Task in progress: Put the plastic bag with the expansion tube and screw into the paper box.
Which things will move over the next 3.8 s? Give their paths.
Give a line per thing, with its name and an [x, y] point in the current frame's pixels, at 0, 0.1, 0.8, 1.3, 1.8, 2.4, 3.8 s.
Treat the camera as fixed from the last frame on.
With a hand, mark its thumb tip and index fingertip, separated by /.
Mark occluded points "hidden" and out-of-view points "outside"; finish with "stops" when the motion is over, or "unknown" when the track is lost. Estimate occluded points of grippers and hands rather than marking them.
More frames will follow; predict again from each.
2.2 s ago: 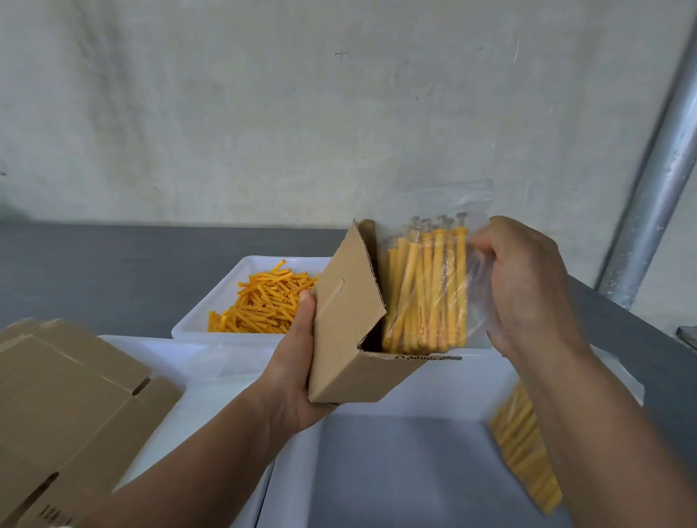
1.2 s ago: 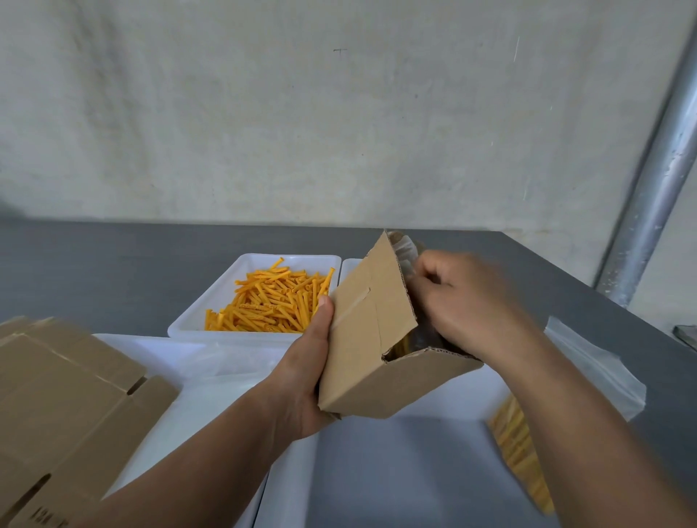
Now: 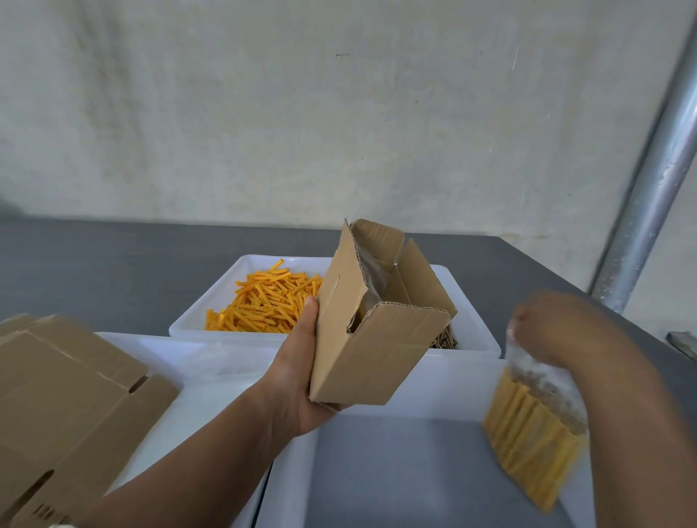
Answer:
small open cardboard box: [376, 318] [373, 314] [359, 310] [357, 308] [355, 308] [351, 306] [372, 323]
clear bag of yellow tubes and screws: [370, 281] [367, 276] [351, 277] [349, 272] [347, 270] [343, 268] hidden
clear bag of yellow tubes and screws: [538, 419] [519, 414] [401, 398] [399, 391] [400, 393] [415, 387] [453, 232]
left hand: [315, 293]/[364, 321] [315, 293]/[363, 317] [306, 288]/[354, 307] [299, 292]/[349, 304] [295, 293]/[347, 304] [294, 294]/[346, 307] [315, 294]/[364, 316]
right hand: [527, 328]/[521, 340] [489, 325]/[481, 340] [420, 323]/[425, 332] [458, 407]/[452, 386] [436, 427]/[429, 404] [410, 367]/[418, 382] [477, 218]/[502, 234]

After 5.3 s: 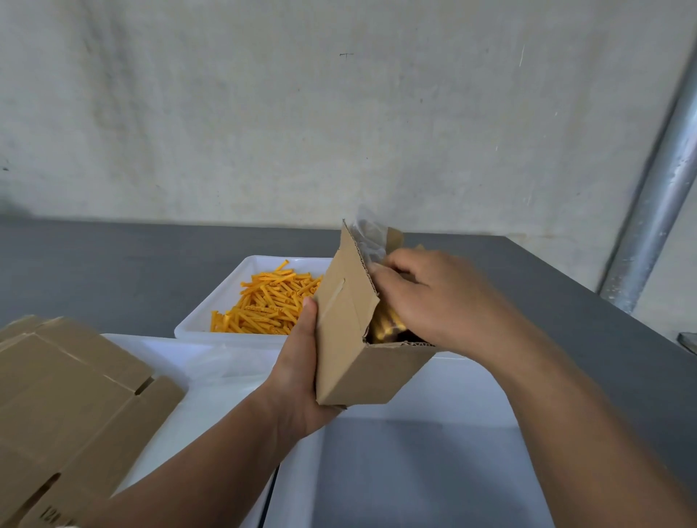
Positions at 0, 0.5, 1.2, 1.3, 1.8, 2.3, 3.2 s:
small open cardboard box: [362, 329] [357, 329] [354, 310] [352, 308] [343, 304] [314, 293] [323, 287]
clear bag of yellow tubes and screws: [379, 283] [351, 273] [339, 266] [338, 267] [332, 260] [301, 251] [304, 232]
left hand: [312, 291]/[364, 308] [312, 291]/[364, 309] [295, 295]/[344, 302] [294, 296]/[346, 302] [287, 299]/[344, 299] [270, 298]/[314, 290] [274, 292]/[332, 286]
right hand: [365, 259]/[374, 288] [346, 267]/[372, 320] [417, 321]/[388, 272] [390, 349]/[361, 306] [349, 333]/[348, 292] [313, 319]/[366, 247] [298, 324]/[339, 266]

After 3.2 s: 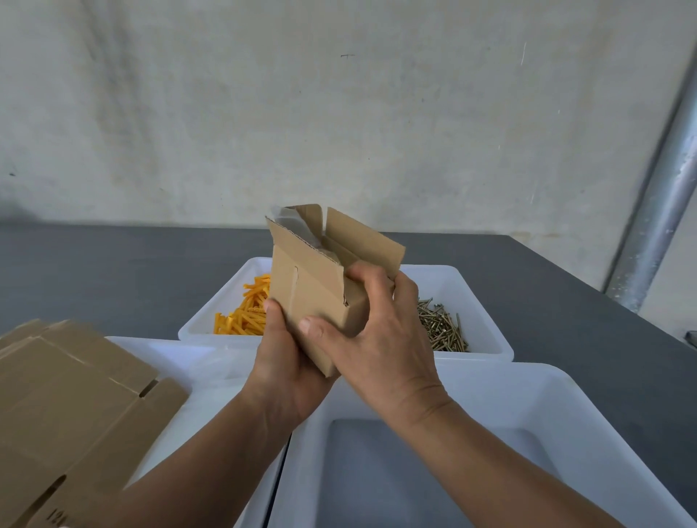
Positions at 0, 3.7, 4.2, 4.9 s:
small open cardboard box: [325, 288] [525, 303] [505, 296] [485, 281]
clear bag of yellow tubes and screws: [305, 234] [502, 273] [485, 277] [474, 269]
left hand: [276, 294]/[334, 287] [520, 327]/[503, 330] [465, 384]/[445, 355] [466, 375]/[449, 345]
right hand: [300, 326]/[341, 267] [504, 324]/[521, 317] [486, 319]/[505, 305] [468, 307]/[483, 286]

